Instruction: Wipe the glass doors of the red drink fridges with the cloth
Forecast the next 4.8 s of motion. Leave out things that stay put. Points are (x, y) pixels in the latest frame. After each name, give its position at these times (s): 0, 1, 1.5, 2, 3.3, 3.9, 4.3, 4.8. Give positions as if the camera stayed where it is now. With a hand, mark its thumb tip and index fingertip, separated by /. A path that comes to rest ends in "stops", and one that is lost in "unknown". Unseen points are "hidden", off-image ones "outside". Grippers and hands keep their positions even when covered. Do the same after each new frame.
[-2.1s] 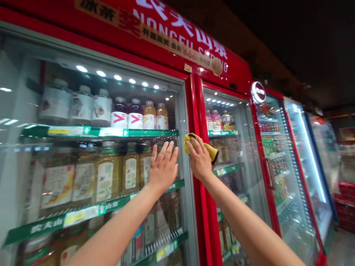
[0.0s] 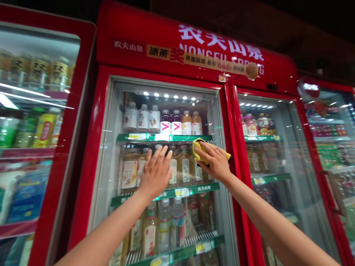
yellow cloth with black edge: (210, 152) (177, 159) (147, 163) (117, 162) (99, 189) (99, 183) (106, 174) (125, 172)
left hand: (171, 168)/(173, 151) (126, 181)/(129, 164) (98, 197)/(102, 178) (86, 219)/(92, 198) (109, 181)/(98, 162) (108, 178)/(102, 161) (120, 169)/(114, 154) (136, 169)/(128, 153)
right hand: (197, 158)/(193, 147) (163, 161)/(156, 151) (135, 165)/(125, 154) (101, 168)/(90, 158) (113, 190)/(122, 169) (138, 202)/(130, 195) (154, 193)/(146, 189) (174, 190)/(168, 188)

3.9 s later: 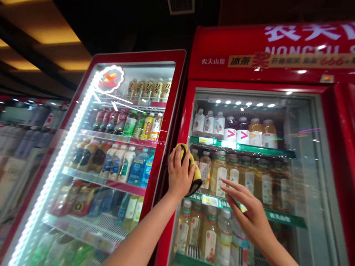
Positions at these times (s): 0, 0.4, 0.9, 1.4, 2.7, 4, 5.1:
yellow cloth with black edge: (186, 169) (191, 163) (204, 165) (217, 162) (279, 193) (343, 205) (347, 188)
left hand: (191, 167)/(189, 152) (200, 162)/(196, 148) (212, 165)/(207, 149) (227, 163)/(223, 146) (287, 202)/(300, 182) (332, 212)/outside (350, 199)/outside
right hand: (228, 198)/(219, 189) (241, 195)/(232, 188) (259, 199)/(250, 194) (279, 200)/(270, 195) (340, 211)/(318, 195) outside outside

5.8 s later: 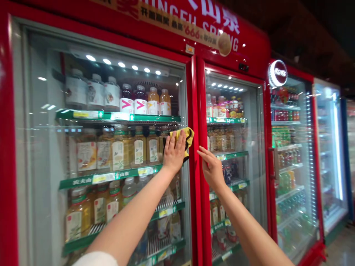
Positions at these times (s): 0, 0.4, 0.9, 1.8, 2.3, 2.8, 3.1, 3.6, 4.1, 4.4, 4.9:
yellow cloth with black edge: (181, 143) (177, 151) (147, 146) (107, 163) (80, 166) (27, 182) (20, 210) (19, 226) (39, 210) (57, 167) (75, 161)
left hand: (181, 153)/(187, 138) (179, 160)/(187, 146) (157, 155)/(160, 138) (114, 169)/(117, 152) (97, 172)/(96, 154) (52, 190)/(52, 171) (44, 207)/(38, 188) (44, 218)/(40, 199) (59, 210)/(63, 193) (83, 176)/(80, 158) (97, 169)/(94, 152)
right hand: (203, 160)/(194, 153) (198, 160)/(189, 152) (189, 159)/(181, 152) (152, 173)/(136, 163) (130, 182)/(113, 173) (115, 191)/(98, 182) (110, 197)/(96, 190) (100, 208)/(87, 199) (117, 205)/(108, 197) (128, 193)/(119, 176) (143, 189)/(137, 169)

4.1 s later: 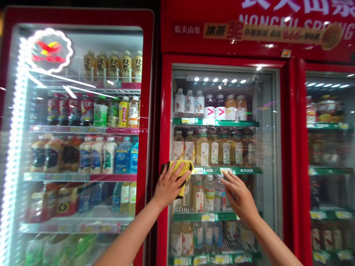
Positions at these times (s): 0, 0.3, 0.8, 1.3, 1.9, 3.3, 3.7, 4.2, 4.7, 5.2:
yellow cloth with black edge: (178, 177) (186, 151) (197, 148) (205, 144) (235, 149) (280, 197) (272, 177) (250, 173) (226, 178) (198, 178)
left hand: (185, 180)/(191, 169) (198, 159)/(201, 145) (208, 156)/(210, 142) (217, 152)/(220, 138) (245, 159)/(252, 147) (284, 202)/(292, 203) (279, 188)/(291, 177) (260, 182)/(268, 168) (235, 183)/(239, 170) (207, 183)/(210, 170)
right hand: (226, 187)/(217, 179) (232, 180)/(223, 164) (245, 179)/(239, 160) (260, 178)/(251, 163) (288, 185)/(272, 170) (332, 203)/(314, 190) (330, 201)/(314, 189) (321, 201)/(306, 190) (297, 196)/(286, 185) (263, 190)/(252, 179)

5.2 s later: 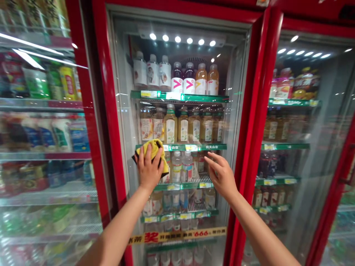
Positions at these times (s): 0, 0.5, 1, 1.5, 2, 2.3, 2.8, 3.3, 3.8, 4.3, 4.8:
yellow cloth with black edge: (151, 158) (130, 156) (122, 154) (122, 173) (134, 170) (165, 167) (179, 165) (198, 162) (212, 160) (221, 168) (238, 160)
left hand: (163, 162)/(164, 150) (140, 163)/(143, 150) (132, 159)/(131, 145) (132, 175)/(131, 162) (147, 174)/(149, 163) (170, 174)/(176, 165) (185, 173)/(192, 164) (201, 172)/(210, 163) (217, 170)/(226, 161) (223, 173)/(236, 168) (234, 167)/(249, 159)
right hand: (210, 167)/(201, 158) (184, 172)/(174, 164) (167, 172)/(157, 164) (170, 181)/(162, 174) (182, 182)/(174, 174) (193, 180)/(186, 171) (209, 176)/(203, 165) (225, 177)/(216, 164) (241, 178)/(233, 166) (252, 181)/(243, 170) (261, 175)/(251, 163)

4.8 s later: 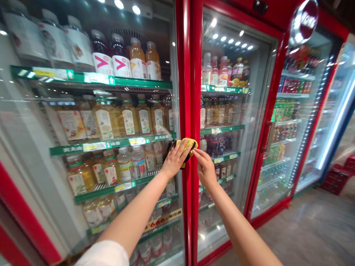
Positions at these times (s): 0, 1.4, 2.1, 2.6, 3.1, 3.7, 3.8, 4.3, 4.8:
yellow cloth with black edge: (183, 151) (172, 180) (174, 155) (167, 174) (152, 178) (123, 195) (123, 205) (104, 211) (73, 219)
left hand: (180, 159)/(190, 149) (159, 193)/(170, 177) (137, 190)/(139, 177) (118, 194)/(113, 180) (94, 208)/(81, 194) (75, 223)/(58, 207) (69, 228)/(53, 211) (40, 247)/(20, 228) (17, 252)/(1, 229)
right hand: (199, 163)/(190, 153) (174, 185)/(178, 171) (171, 161)/(173, 148) (156, 175)/(166, 164) (143, 181)/(150, 169) (120, 204)/(103, 195) (123, 212)/(101, 207) (101, 218)/(75, 214) (70, 223)/(34, 224)

